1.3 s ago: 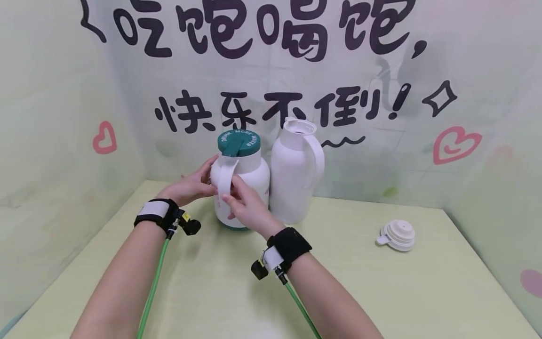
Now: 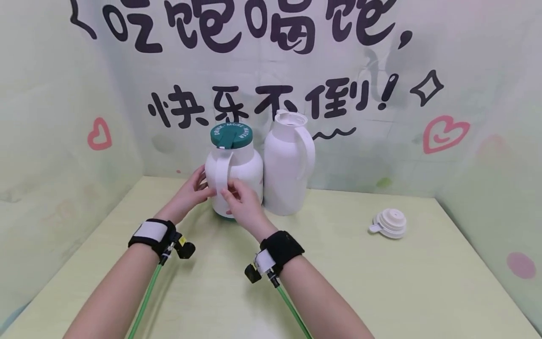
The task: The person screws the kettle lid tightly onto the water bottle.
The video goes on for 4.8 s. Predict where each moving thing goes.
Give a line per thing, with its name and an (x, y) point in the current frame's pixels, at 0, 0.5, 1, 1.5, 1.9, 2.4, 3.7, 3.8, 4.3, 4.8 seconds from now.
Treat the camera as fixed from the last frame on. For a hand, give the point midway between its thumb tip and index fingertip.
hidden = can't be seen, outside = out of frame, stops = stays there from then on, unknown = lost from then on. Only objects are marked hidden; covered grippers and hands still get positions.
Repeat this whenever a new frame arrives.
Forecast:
tall white thermos jug: (287, 166) (287, 166) (287, 166) (290, 164) (289, 165) (291, 170) (293, 180) (293, 181) (295, 186) (302, 188)
left hand: (206, 174) (217, 182) (295, 166) (304, 149) (300, 148) (295, 154) (289, 165) (289, 166) (290, 173) (296, 178)
right hand: (215, 189) (259, 229) (303, 237) (332, 236) (347, 235) (359, 233) (383, 219) (384, 218) (388, 215) (386, 212)

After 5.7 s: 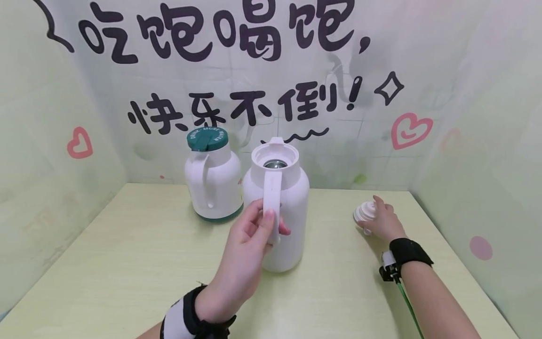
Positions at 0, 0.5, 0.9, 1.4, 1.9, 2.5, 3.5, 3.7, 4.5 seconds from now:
tall white thermos jug: (277, 208) (277, 225) (283, 237) (291, 244) stops
white screw lid with tab: (366, 214) (365, 214) (366, 214) (366, 214) (365, 213) (365, 215) (363, 215) (363, 214) (357, 193)
left hand: (271, 207) (275, 229) (279, 244) (287, 260) (288, 262) (293, 275) stops
right hand: (359, 209) (359, 210) (359, 210) (359, 210) (358, 210) (358, 210) (356, 209) (357, 207) (351, 191)

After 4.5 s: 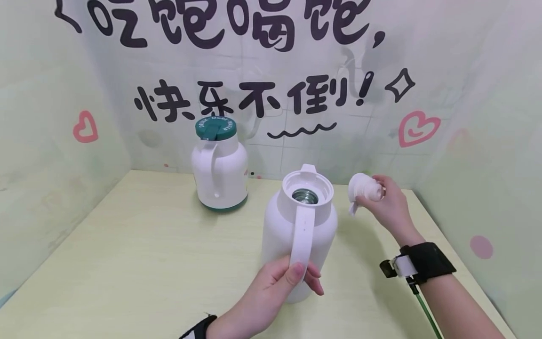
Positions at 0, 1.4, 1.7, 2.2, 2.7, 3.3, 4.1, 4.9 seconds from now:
white screw lid with tab: (365, 189) (364, 191) (364, 192) (366, 195) (366, 192) (380, 178) (376, 162) (355, 154)
right hand: (358, 188) (353, 184) (356, 187) (363, 193) (362, 190) (371, 180) (368, 163) (345, 154)

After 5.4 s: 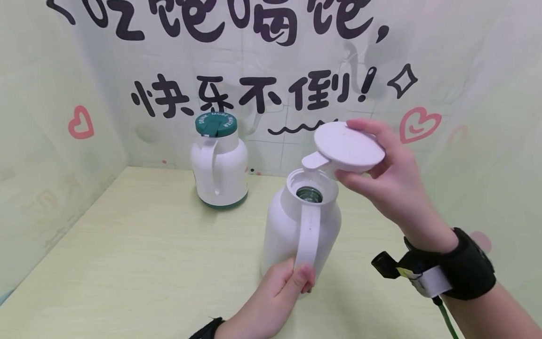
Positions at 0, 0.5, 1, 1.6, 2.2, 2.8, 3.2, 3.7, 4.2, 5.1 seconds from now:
white screw lid with tab: (348, 151) (336, 152) (327, 162) (322, 171) (317, 175) stops
right hand: (334, 148) (323, 151) (315, 162) (309, 172) (304, 177) (304, 181) (305, 180) (305, 179) (305, 178) (294, 175)

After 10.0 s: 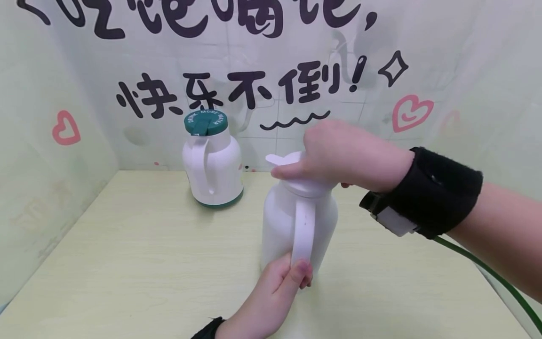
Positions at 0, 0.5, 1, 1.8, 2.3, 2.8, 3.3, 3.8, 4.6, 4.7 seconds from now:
right hand: (290, 173) (289, 174) (293, 163) (290, 180) (288, 176) (285, 175) (285, 173) (286, 172) (293, 167) (291, 160)

